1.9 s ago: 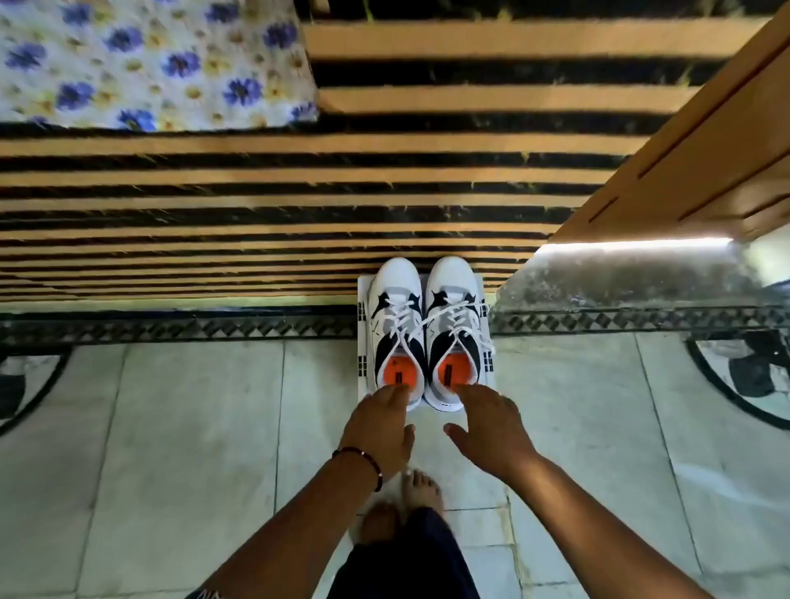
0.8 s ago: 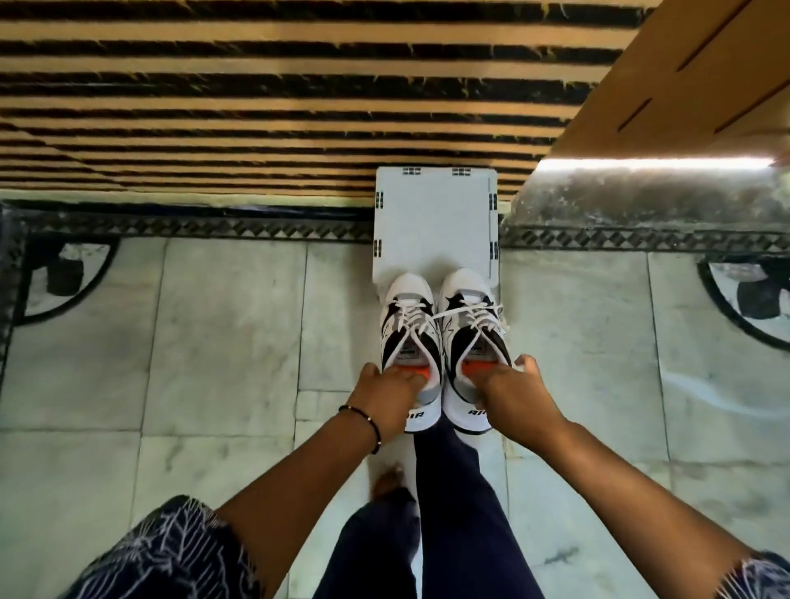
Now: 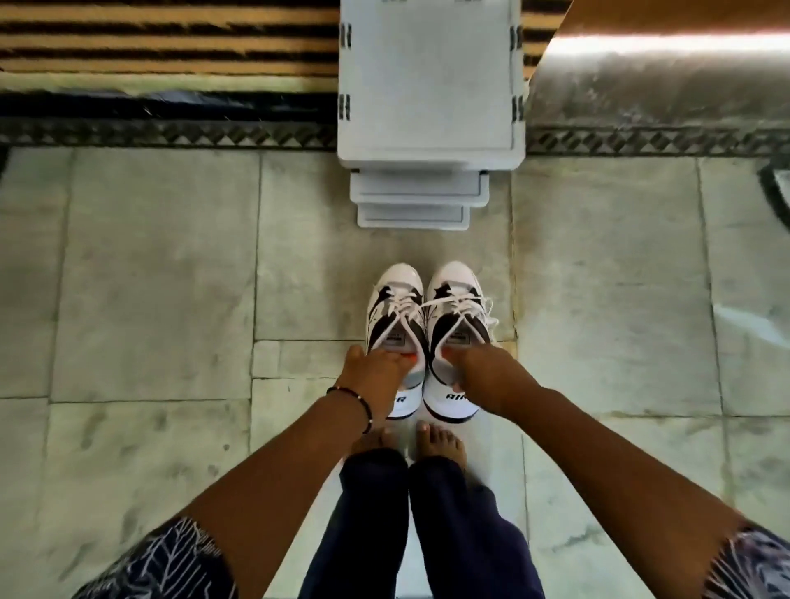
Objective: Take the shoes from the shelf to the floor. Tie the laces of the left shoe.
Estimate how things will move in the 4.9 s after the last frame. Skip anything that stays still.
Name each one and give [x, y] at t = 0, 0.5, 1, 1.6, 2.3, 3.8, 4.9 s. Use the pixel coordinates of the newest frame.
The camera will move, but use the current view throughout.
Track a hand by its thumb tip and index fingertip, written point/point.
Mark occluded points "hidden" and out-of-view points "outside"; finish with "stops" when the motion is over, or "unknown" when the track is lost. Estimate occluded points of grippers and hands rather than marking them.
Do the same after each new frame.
white and black sneaker: [396, 338] [393, 307] [394, 309] [394, 311] [387, 313] stops
white and black sneaker: [457, 340] [439, 306] [438, 308] [437, 315] stops
left hand: [387, 381]/[417, 350] [401, 366]/[402, 367] [402, 358]/[409, 342] [391, 300]/[394, 298] [378, 298]/[388, 311] [387, 306]/[398, 308] [380, 315]/[382, 305]
right hand: [457, 383]/[446, 357] [434, 368]/[432, 364] [424, 362]/[440, 360] [397, 297]/[398, 302] [401, 296]/[398, 302] [399, 310]/[391, 312] [393, 325]/[402, 316]

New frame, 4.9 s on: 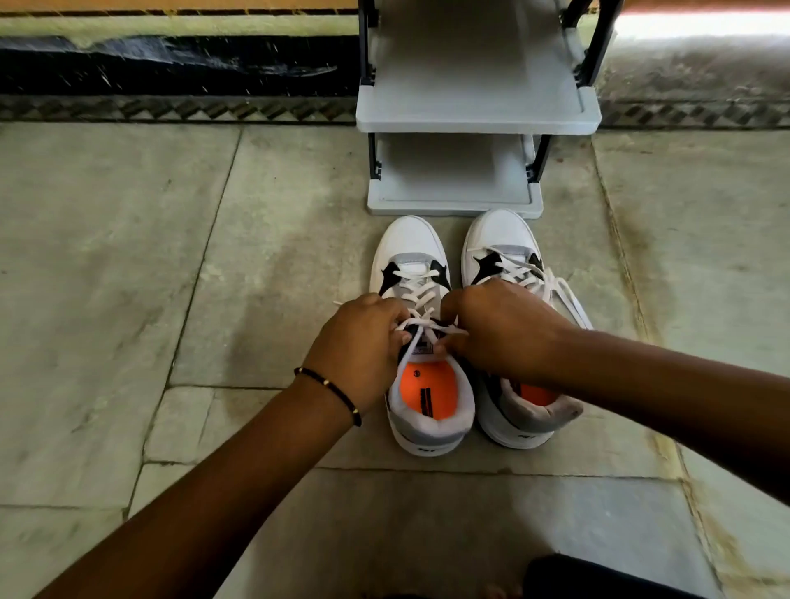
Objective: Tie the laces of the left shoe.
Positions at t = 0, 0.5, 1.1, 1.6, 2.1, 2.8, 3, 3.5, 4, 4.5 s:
white and black sneaker: [420, 335] [409, 346] [413, 348] stops
left hand: [405, 319]/[408, 302] [372, 322]/[374, 332] [366, 335]/[364, 350] [376, 334]/[376, 342] [362, 308]/[383, 323] [395, 309]/[418, 309] [399, 315]/[426, 312] [416, 323]/[414, 323] [409, 319]/[407, 317] [405, 308]/[411, 316]
right hand: [432, 339]/[447, 326] [441, 347]/[440, 357] [478, 342]/[479, 350] [499, 340]/[478, 351] [446, 277]/[449, 314] [422, 297]/[396, 292] [422, 306]/[391, 289] [423, 319]/[417, 311] [425, 327]/[402, 317] [415, 304]/[423, 323]

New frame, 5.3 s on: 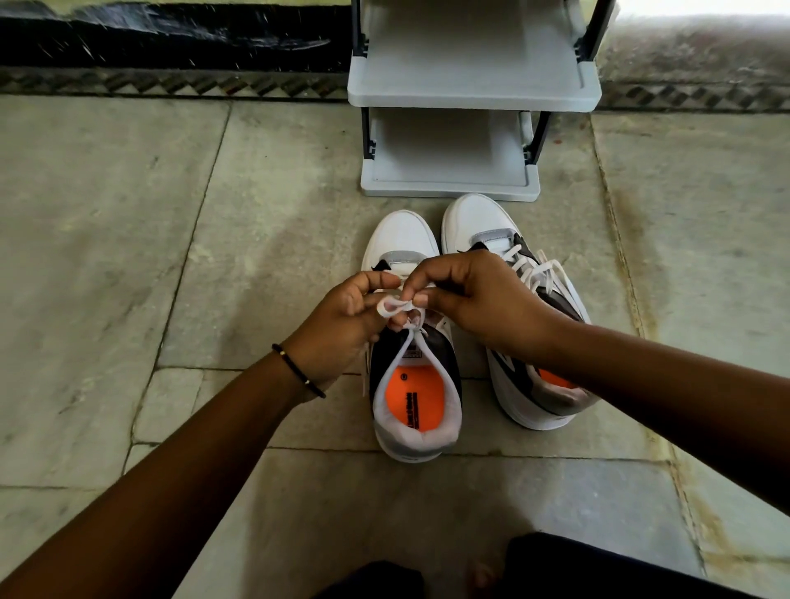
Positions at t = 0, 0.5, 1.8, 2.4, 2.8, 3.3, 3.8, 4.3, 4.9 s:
white and black sneaker: [410, 335] [410, 337] [410, 337] [410, 337] [411, 338] [410, 336] [408, 339] [408, 339] [390, 305]
left hand: [400, 299]/[407, 282] [411, 313]/[403, 286] [319, 322]/[336, 328] [318, 312]/[330, 322] [402, 327]/[408, 301] [364, 362]/[361, 341] [343, 316]/[355, 325] [398, 379]/[378, 331] [357, 317]/[330, 269]
right hand: [413, 294]/[399, 300] [412, 316]/[424, 309] [475, 327]/[480, 331] [487, 325]/[489, 333] [418, 341]/[411, 308] [416, 323]/[432, 341] [420, 320]/[446, 353] [444, 390]/[471, 387] [484, 294]/[474, 271]

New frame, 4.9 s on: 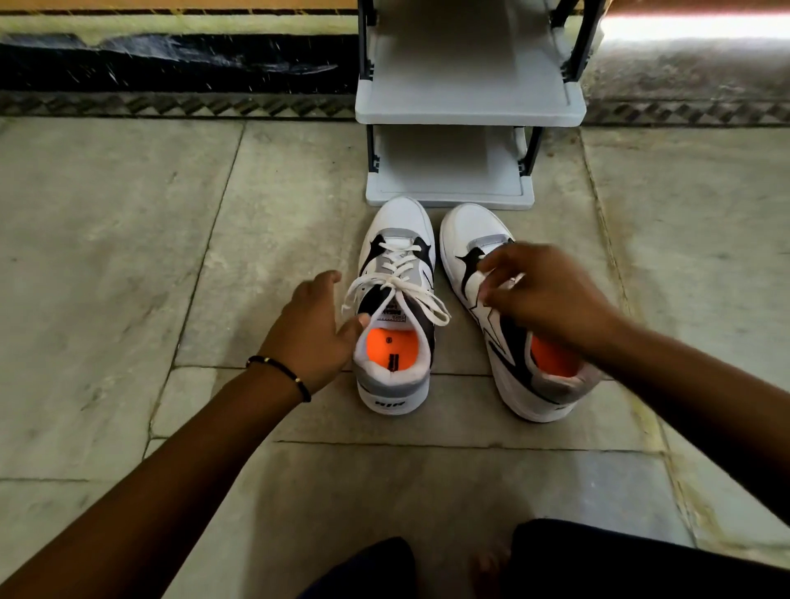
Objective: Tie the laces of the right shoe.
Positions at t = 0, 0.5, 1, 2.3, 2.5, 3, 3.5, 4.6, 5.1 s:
white and black sneaker: [515, 312] [510, 333] [512, 325] [515, 317] [513, 321] [517, 321] [513, 326] [494, 330] [499, 329]
left hand: [365, 315]/[339, 271] [518, 331]/[504, 300] [525, 345]/[506, 292] [521, 325]/[524, 323] [526, 305]/[500, 325] [498, 264]/[513, 277] [381, 221]/[393, 252] [431, 298]/[449, 310] [416, 316]/[441, 318]
right hand: [482, 291]/[473, 270] [552, 370]/[574, 384] [518, 314]/[516, 301] [519, 283]/[512, 292] [530, 280]/[517, 286] [536, 276]/[526, 274] [602, 278]/[592, 285] [569, 319]/[545, 318] [582, 320]/[550, 315]

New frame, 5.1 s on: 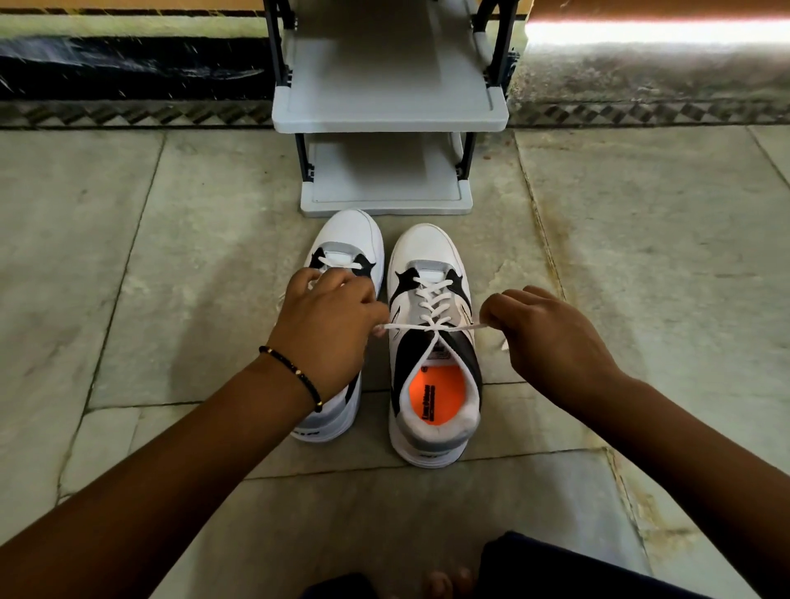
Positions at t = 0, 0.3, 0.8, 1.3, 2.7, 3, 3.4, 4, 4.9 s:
left hand: [349, 335]/[375, 335] [346, 334]/[363, 339] [411, 276]/[428, 304] [427, 301]/[452, 284] [441, 312]/[442, 294] [438, 300]/[439, 295] [450, 327]/[451, 297] [427, 312]/[450, 302] [381, 321]/[405, 315]
right hand: [516, 326]/[486, 324] [505, 329]/[495, 339] [480, 276]/[474, 293] [449, 290]/[428, 270] [446, 306]/[434, 308] [450, 311]/[435, 308] [451, 317]/[448, 315] [446, 317]/[453, 310] [475, 314]/[479, 321]

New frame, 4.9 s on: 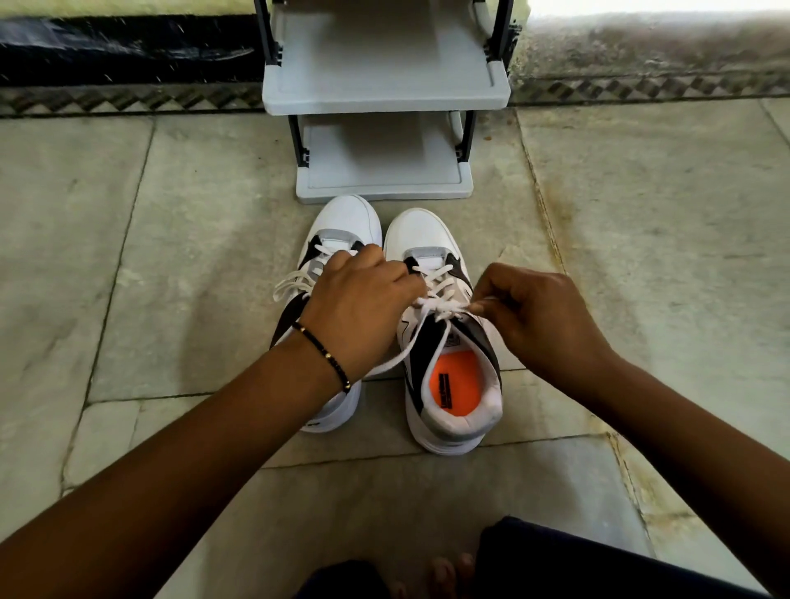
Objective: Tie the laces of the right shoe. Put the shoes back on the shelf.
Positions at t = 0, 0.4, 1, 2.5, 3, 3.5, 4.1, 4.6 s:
white and black sneaker: [327, 312] [327, 312] [327, 312] [350, 289] [283, 111] hidden outside outside
white and black sneaker: [441, 330] [441, 331] [442, 331] [441, 293] [545, 127] hidden outside outside
left hand: [380, 309]/[405, 303] [379, 310]/[381, 323] [311, 287]/[274, 279] [348, 428]/[362, 362] unknown
right hand: [476, 301]/[480, 308] [517, 317]/[519, 326] [473, 368]/[478, 332] [455, 387]/[430, 379] outside/[622, 384] unknown

